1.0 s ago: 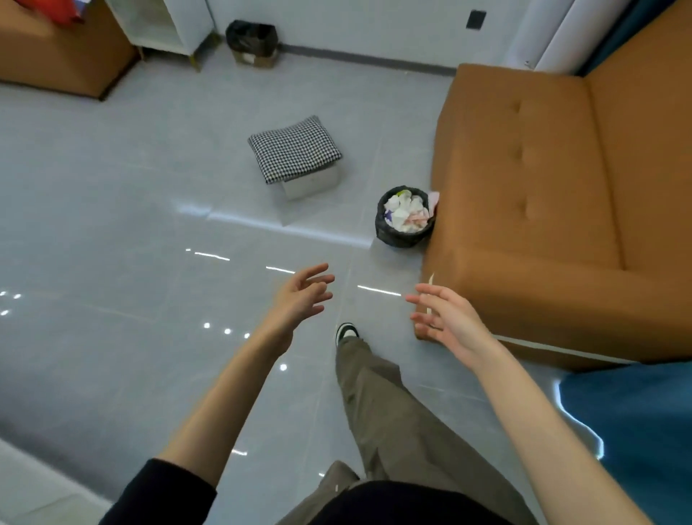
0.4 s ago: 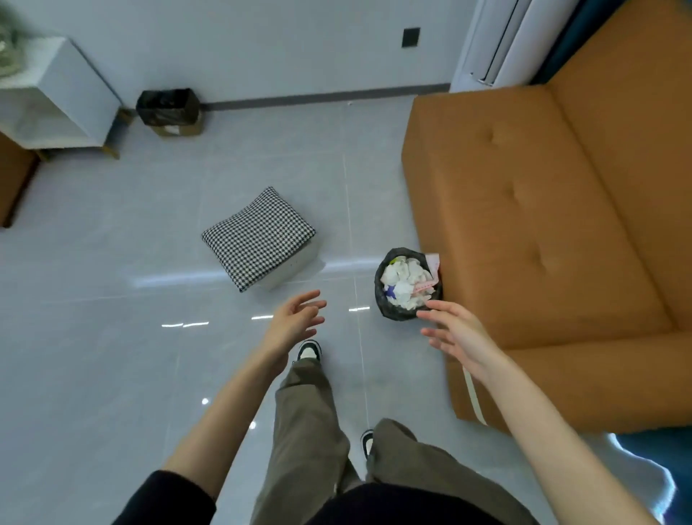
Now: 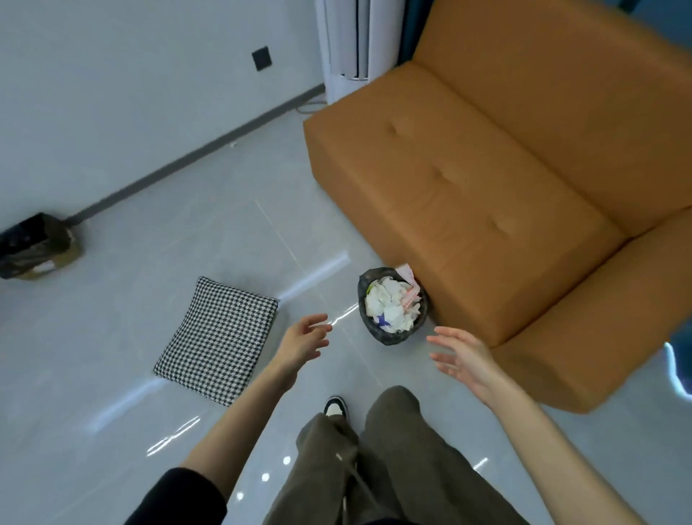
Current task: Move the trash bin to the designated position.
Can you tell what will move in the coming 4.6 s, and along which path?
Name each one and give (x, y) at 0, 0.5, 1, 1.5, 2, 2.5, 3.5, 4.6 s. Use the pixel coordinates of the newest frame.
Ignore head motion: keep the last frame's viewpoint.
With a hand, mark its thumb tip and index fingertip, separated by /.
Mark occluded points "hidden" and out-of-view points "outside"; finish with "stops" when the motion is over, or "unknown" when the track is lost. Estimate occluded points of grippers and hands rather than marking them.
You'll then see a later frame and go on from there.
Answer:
black-lined trash bin full of paper: (393, 306) (393, 306) (393, 306) (394, 305) (396, 305) (436, 289) outside outside
left hand: (326, 327)/(328, 316) (354, 269)/(355, 267) (367, 269)/(367, 266) (373, 284)/(373, 283) (375, 280)/(375, 281) (417, 244)/(421, 240) outside outside
right hand: (434, 337)/(433, 330) (441, 310)/(441, 308) (421, 303)/(428, 304) (414, 326)/(419, 325) (423, 327)/(427, 327) (462, 335)/(474, 335) outside outside

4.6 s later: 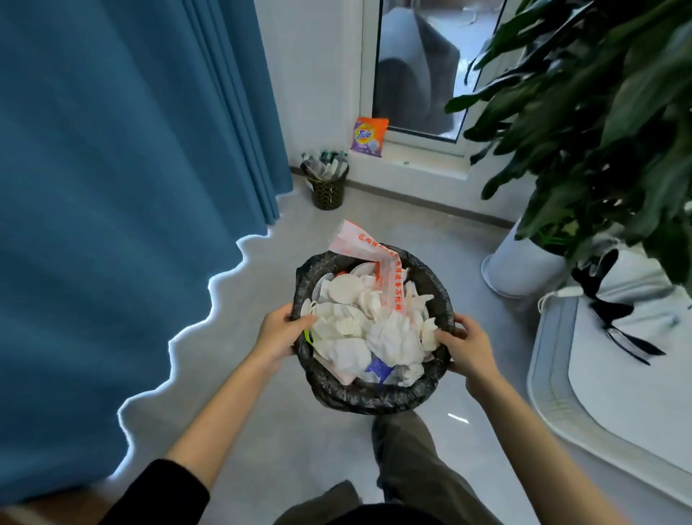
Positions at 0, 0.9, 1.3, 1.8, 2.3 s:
black-lined trash bin full of paper: (373, 327) (365, 132) (371, 111) (377, 136) (375, 173)
left hand: (316, 317)/(316, 309) (331, 122)/(330, 122) (339, 105)/(334, 107) (353, 133)/(349, 138) (353, 172)/(352, 174)
right hand: (438, 332)/(439, 317) (398, 135)/(402, 133) (398, 119)/(404, 119) (395, 146)/(401, 145) (387, 184)/(394, 183)

